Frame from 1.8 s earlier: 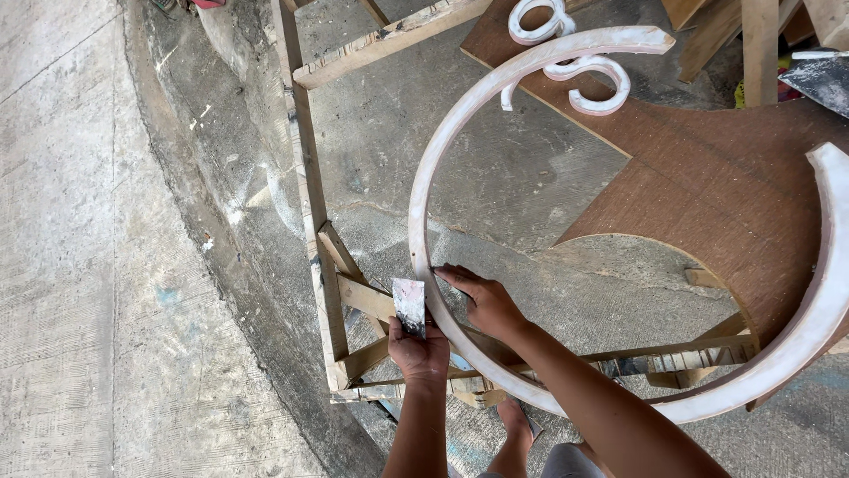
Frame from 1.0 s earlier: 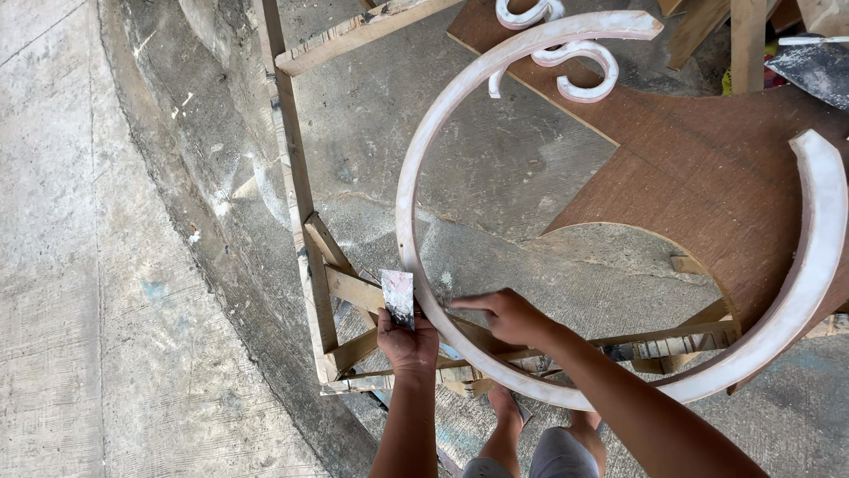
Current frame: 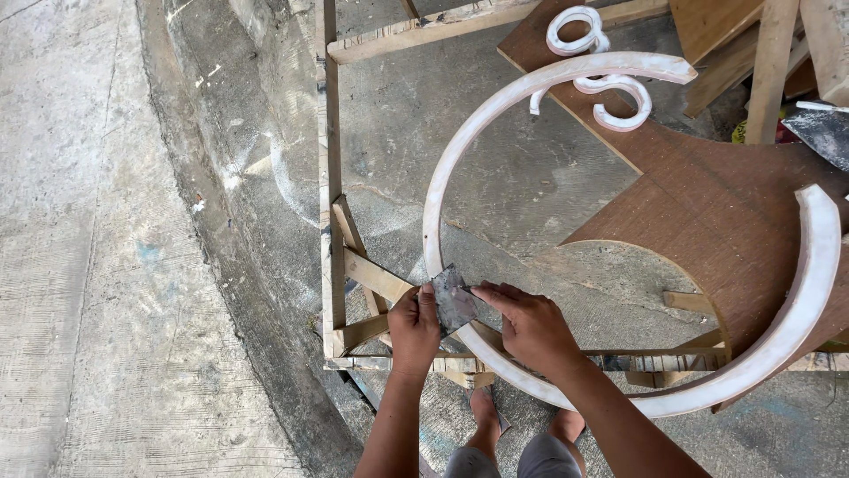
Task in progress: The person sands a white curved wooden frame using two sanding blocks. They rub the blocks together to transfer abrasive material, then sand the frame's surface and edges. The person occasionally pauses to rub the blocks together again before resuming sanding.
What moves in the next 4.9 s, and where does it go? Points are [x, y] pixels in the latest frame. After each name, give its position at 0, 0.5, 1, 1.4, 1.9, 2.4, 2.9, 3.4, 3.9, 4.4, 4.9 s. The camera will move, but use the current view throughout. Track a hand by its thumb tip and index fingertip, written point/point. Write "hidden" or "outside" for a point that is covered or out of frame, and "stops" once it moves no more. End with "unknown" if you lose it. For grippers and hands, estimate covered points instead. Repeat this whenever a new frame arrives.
white curved wooden frame: [472, 340] [472, 340] [471, 337] [476, 320] stops
wide putty-stained scraper blade: [451, 300] [450, 290] [423, 296] [421, 270] [423, 269] [424, 268] [424, 266] [423, 267] [424, 265] [422, 270] [426, 272]
scraper blade with black grip: [486, 293] [486, 326] [492, 280] [493, 252] [480, 240] [480, 246] [488, 263] [497, 281] [516, 311] [503, 254] [486, 263]
left hand: [424, 291]/[438, 302] [425, 282]/[437, 283] [404, 303]/[421, 289] [404, 278]/[422, 262] stops
right hand: [507, 313]/[469, 289] [511, 322]/[479, 318] [507, 290]/[483, 270] [502, 264]/[480, 242] [495, 253]/[475, 234] [493, 259]/[470, 241] [500, 275]/[473, 257] [507, 291]/[480, 273] [526, 319]/[496, 300] [513, 270]/[491, 244] [501, 275]/[476, 258]

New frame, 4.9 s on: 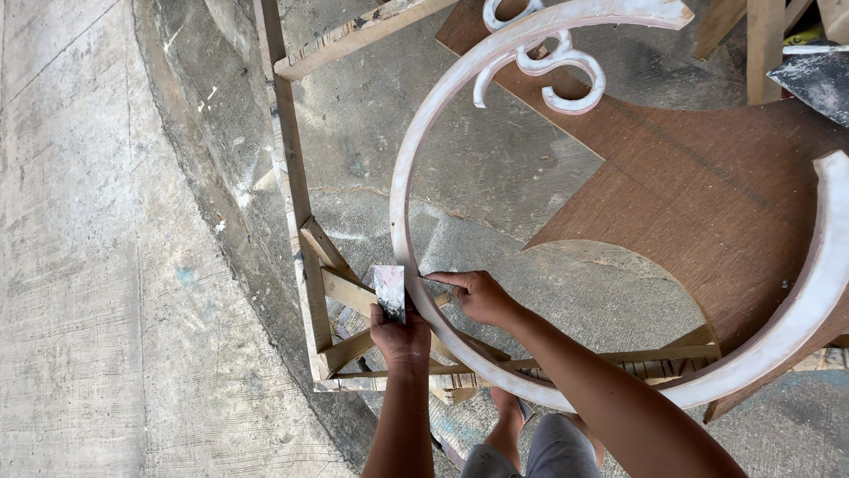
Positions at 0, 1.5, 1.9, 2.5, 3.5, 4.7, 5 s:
scraper blade with black grip: [440, 280] [472, 315] [429, 248] [480, 321] [453, 294] stops
right hand: [458, 291]/[429, 277] [486, 318]/[456, 312] [441, 259]/[419, 236] [496, 320]/[467, 317] [475, 300]/[444, 295] stops

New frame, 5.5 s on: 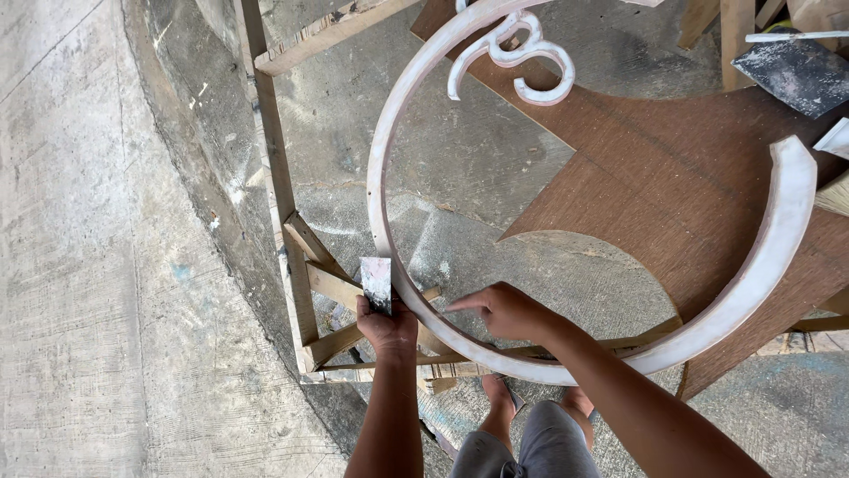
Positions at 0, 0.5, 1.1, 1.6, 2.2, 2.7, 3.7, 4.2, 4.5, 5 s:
wide putty-stained scraper blade: [377, 284] [378, 285] [378, 288] [379, 288] [380, 290] [382, 288] [387, 291] [387, 292] [386, 292] [382, 308]
scraper blade with black grip: [460, 308] [436, 302] [451, 315] [444, 287] [455, 288] [452, 302] [479, 307] [506, 333] [515, 359] [587, 384]
left hand: [357, 294]/[373, 274] [355, 292]/[373, 273] [357, 295]/[374, 278] [357, 297]/[375, 280] [358, 297]/[375, 281] [360, 294]/[376, 279] [364, 299]/[380, 283] [366, 299]/[382, 283] [368, 298]/[381, 285] [359, 314]/[373, 302]
right hand: [481, 312]/[448, 307] [459, 310]/[420, 296] [472, 315]/[441, 311] [460, 300]/[431, 284] [477, 301]/[448, 284] [464, 303]/[442, 289] [500, 312]/[464, 303] [534, 335]/[488, 337] [546, 346]/[501, 365] [595, 398]/[595, 364]

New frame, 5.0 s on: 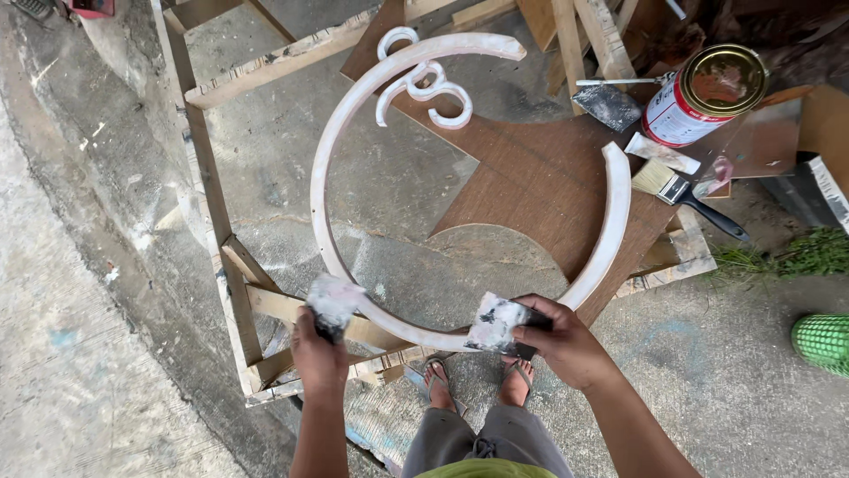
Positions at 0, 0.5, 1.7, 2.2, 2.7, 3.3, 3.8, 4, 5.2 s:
wide putty-stained scraper blade: [333, 305] [453, 406] outside outside outside [727, 467] [744, 470] [744, 458] [565, 302]
scraper blade with black grip: [505, 325] [478, 453] outside outside outside outside outside outside [730, 399]
left hand: [313, 312]/[323, 303] [431, 375]/[449, 374] outside [735, 462]/[728, 471] [697, 434]/[694, 465] [712, 424]/[709, 460] [721, 427]/[717, 462] [716, 413]/[719, 453] [558, 276]/[564, 279]
right hand: [512, 334]/[508, 310] outside/[453, 470] outside outside outside outside outside outside [736, 393]/[744, 388]

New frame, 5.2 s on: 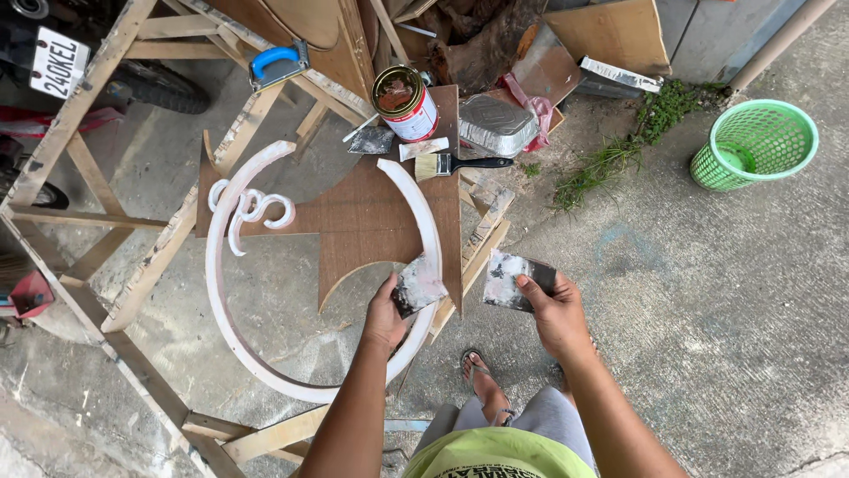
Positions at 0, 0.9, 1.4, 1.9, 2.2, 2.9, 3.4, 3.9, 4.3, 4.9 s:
white curved wooden frame: [299, 390] [340, 366] [339, 370] [338, 373] [338, 371] [329, 366] [327, 373] [325, 370] [329, 366] [329, 362]
wide putty-stained scraper blade: [418, 285] [357, 280] [353, 275] [355, 268] [357, 266] [361, 265] [363, 258] stops
scraper blade with black grip: [516, 281] [426, 266] [418, 264] [417, 263] [420, 268] [423, 275] [431, 262] [423, 239] [424, 239] [447, 274]
left hand: [394, 272]/[410, 270] [333, 268]/[358, 249] [329, 265]/[352, 243] [334, 260]/[362, 233] [335, 258]/[367, 231] [339, 256]/[368, 231] [337, 253]/[368, 227] [340, 248]/[366, 229] stops
right hand: [516, 275]/[519, 267] [431, 266]/[421, 252] [422, 263]/[407, 250] [428, 274]/[396, 257] [430, 283]/[399, 263] [431, 297]/[401, 275] [438, 274]/[423, 251] [429, 250]/[409, 234] [432, 247]/[409, 232] [447, 287]/[438, 260]

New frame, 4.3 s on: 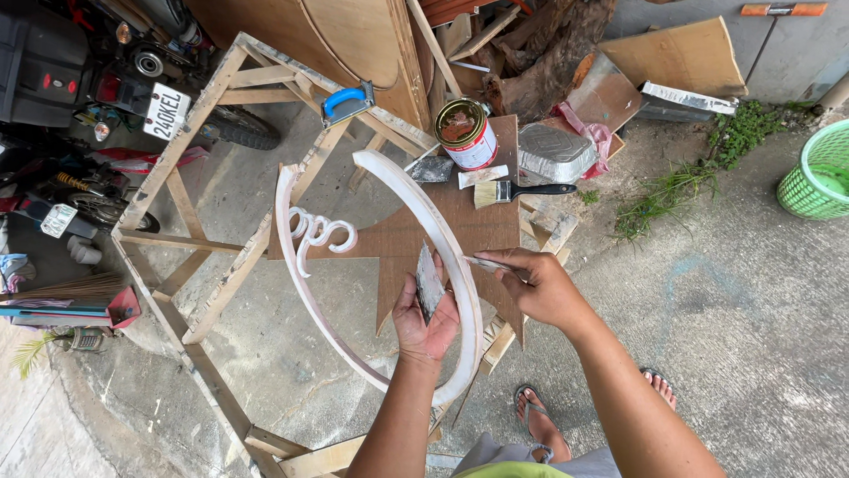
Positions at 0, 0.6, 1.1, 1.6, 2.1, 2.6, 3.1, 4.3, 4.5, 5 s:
scraper blade with black grip: [491, 266] [512, 303] [500, 318] [495, 317] [478, 338] [494, 300] [497, 314] [486, 287] [487, 293] [493, 316]
right hand: [499, 274]/[476, 258] [512, 316]/[503, 288] [506, 331]/[495, 304] [496, 329]/[487, 298] [480, 351]/[470, 313] [500, 304]/[476, 290] [507, 333]/[480, 317] [501, 301]/[469, 284] [504, 311]/[474, 295] [502, 340]/[476, 320]

